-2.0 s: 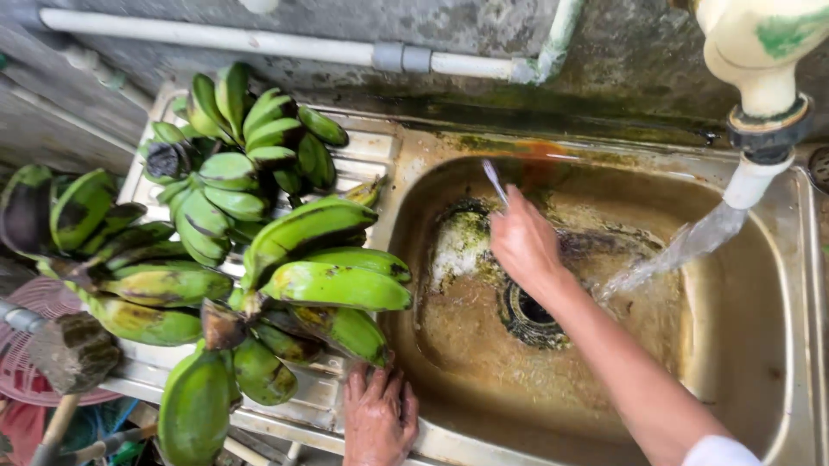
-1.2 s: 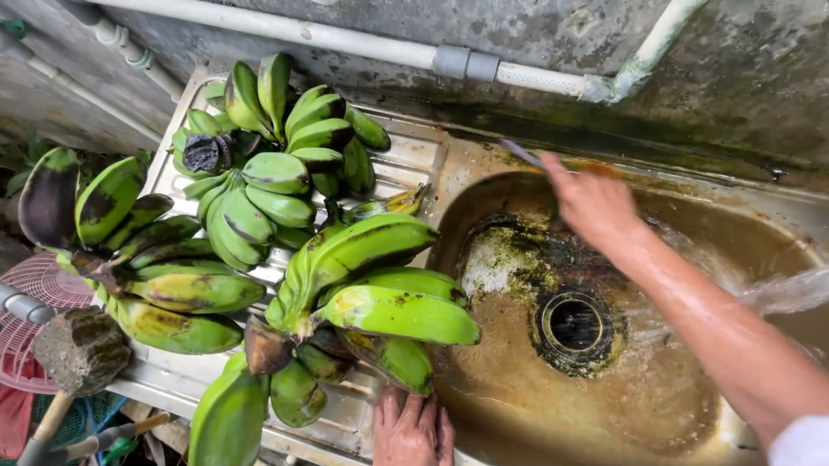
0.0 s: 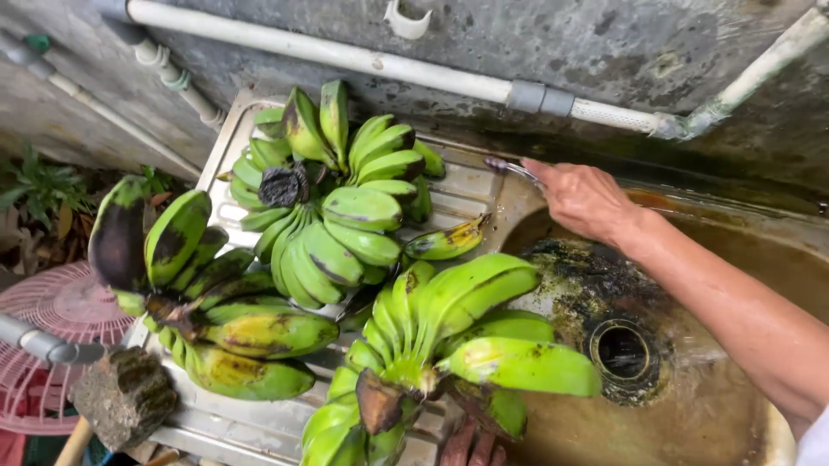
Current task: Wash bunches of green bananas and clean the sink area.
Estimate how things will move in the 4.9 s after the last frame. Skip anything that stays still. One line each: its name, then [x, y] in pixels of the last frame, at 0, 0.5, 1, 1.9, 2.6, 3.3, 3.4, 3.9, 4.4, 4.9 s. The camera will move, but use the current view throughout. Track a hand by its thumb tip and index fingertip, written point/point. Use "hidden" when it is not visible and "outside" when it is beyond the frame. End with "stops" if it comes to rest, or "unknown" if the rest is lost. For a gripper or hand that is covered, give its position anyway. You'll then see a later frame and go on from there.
toothbrush with orange handle: [526, 175] [611, 191] [562, 175] hidden hidden [730, 322] stops
right hand: [549, 189]/[520, 167] [661, 216]/[614, 187] [614, 215]/[571, 178] [780, 329]/[751, 317] [625, 133]/[587, 126] [737, 333]/[713, 323] [724, 333]/[704, 326] [665, 233]/[631, 226] [743, 302]/[706, 304] [739, 322]/[708, 322]

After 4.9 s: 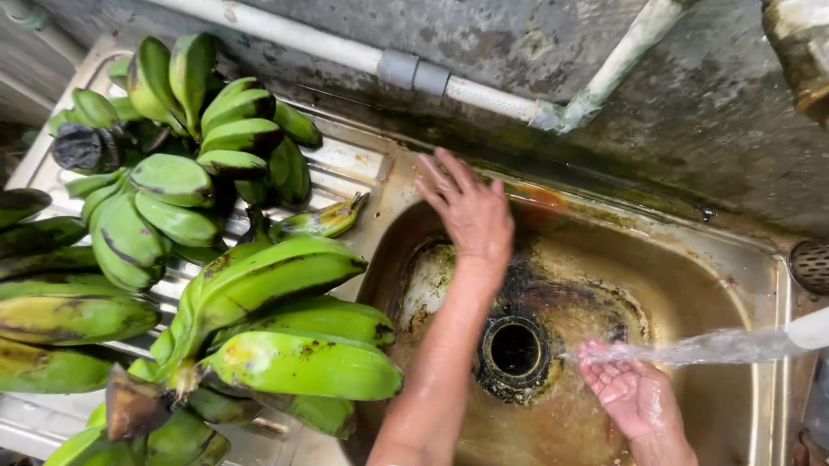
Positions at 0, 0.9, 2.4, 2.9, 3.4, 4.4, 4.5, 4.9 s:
toothbrush with orange handle: [619, 342] hidden [450, 166] [442, 169] [452, 178] [513, 186] [469, 180] [546, 213]
left hand: [497, 181]/[459, 170] [493, 204]/[476, 172] [524, 394]/[518, 380] [526, 413]/[524, 346] [529, 422]/[521, 363] [525, 413]/[519, 366] [525, 412]/[519, 366] [531, 408]/[523, 372]
right hand: [622, 347]/[596, 345] [609, 380]/[622, 372] [482, 189]/[449, 166] [481, 193]/[446, 169] [477, 198]/[443, 173] [555, 214]/[519, 189] [523, 205]/[481, 180] [554, 242]/[549, 211]

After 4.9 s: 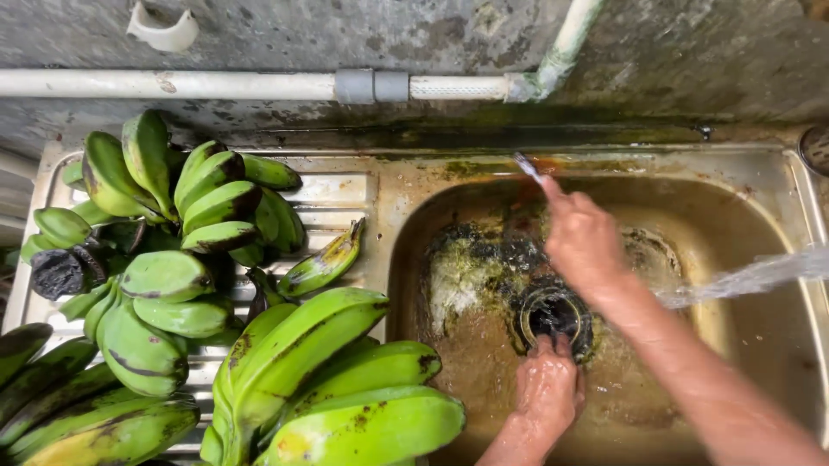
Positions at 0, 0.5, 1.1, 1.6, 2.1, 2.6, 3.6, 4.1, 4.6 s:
toothbrush with orange handle: [539, 180] [472, 194] [492, 192] [570, 200] [455, 200] [527, 246] [653, 328] [653, 328] [558, 259]
left hand: [573, 373]/[556, 340] [574, 380]/[561, 356] [571, 386]/[557, 354] [571, 376]/[554, 345] [565, 384]/[551, 349] [545, 350]/[529, 331] [549, 379]/[537, 349] [548, 366]/[530, 342] [554, 370]/[539, 345]
right hand: [554, 207]/[541, 176] [506, 230]/[494, 192] [524, 224]/[518, 192] [627, 210]/[617, 219] [501, 226]/[492, 197] [657, 293]/[640, 287] [383, 209]/[378, 170] [637, 253]/[671, 225] [574, 284]/[560, 257]

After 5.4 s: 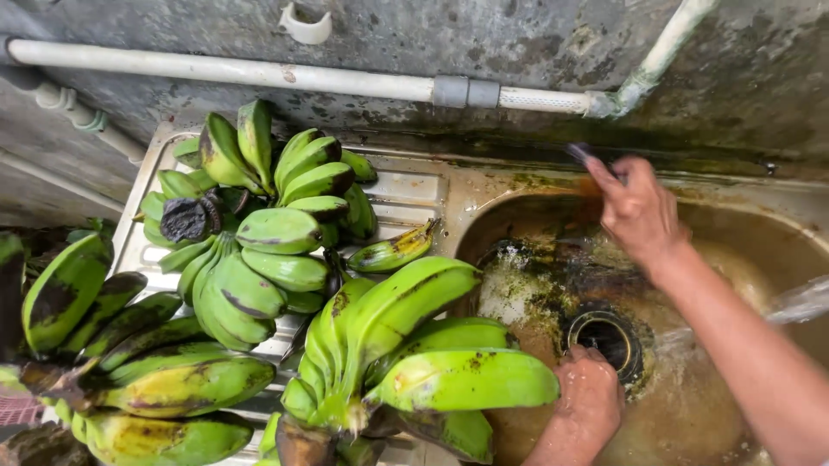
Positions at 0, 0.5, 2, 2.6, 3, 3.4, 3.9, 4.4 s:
toothbrush with orange handle: [589, 162] [535, 155] [776, 258] [787, 172] [705, 171] [627, 169] [761, 381] [773, 371]
left hand: [609, 388]/[586, 359] [597, 386]/[581, 361] [569, 314]/[561, 274] [683, 169]/[646, 141] [674, 184]/[646, 146] [575, 203]/[561, 182] [655, 302]/[667, 307] [614, 401]/[609, 350]
right hand: [604, 190]/[572, 158] [562, 197]/[544, 149] [820, 268]/[775, 262] [770, 207]/[743, 200] [672, 187]/[666, 160] [632, 194]/[605, 173] [721, 345]/[700, 335] [623, 231]/[632, 190]

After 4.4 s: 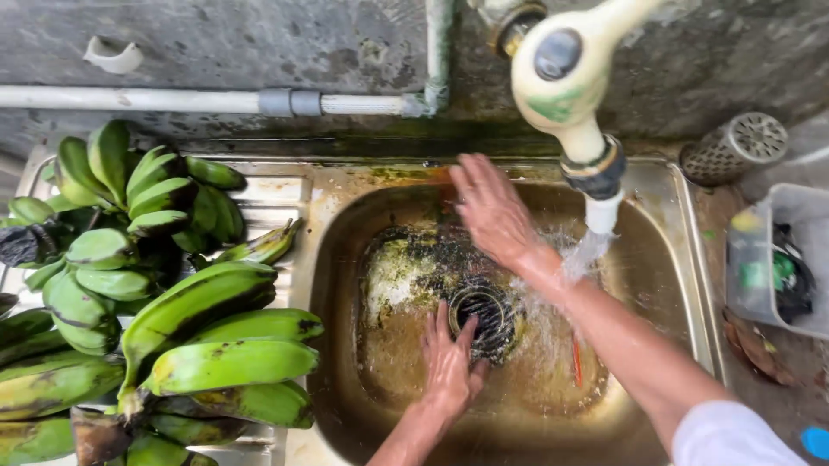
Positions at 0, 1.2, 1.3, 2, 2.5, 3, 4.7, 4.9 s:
left hand: [476, 365]/[475, 319] [399, 379]/[387, 363] [401, 376]/[389, 362] [411, 359]/[401, 345] [411, 359]/[401, 344] [417, 377]/[416, 368] outside/[347, 447] outside/[355, 447]
right hand: [467, 208]/[464, 169] [427, 373]/[391, 356] [444, 339]/[416, 318] [579, 342]/[573, 310] [518, 299]/[522, 279] outside [407, 374]/[393, 340] [545, 297]/[540, 290]

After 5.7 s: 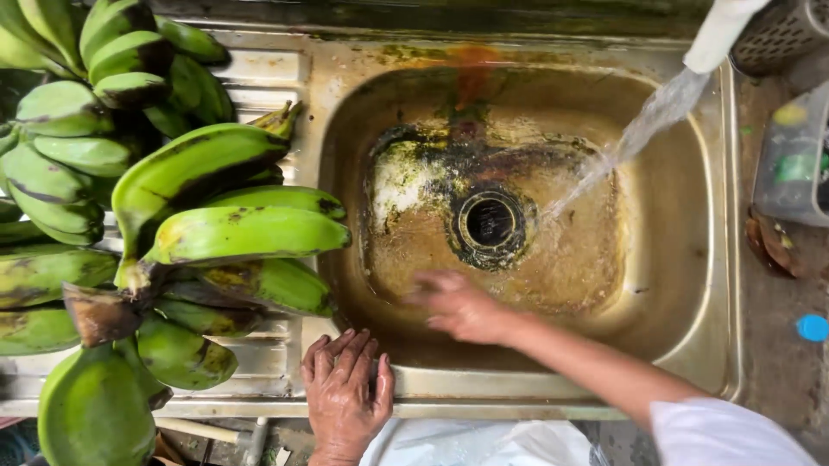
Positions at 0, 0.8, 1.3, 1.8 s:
right hand: [441, 315]/[414, 299] [620, 277]/[611, 271] [428, 315]/[410, 300] [519, 222]/[507, 209]

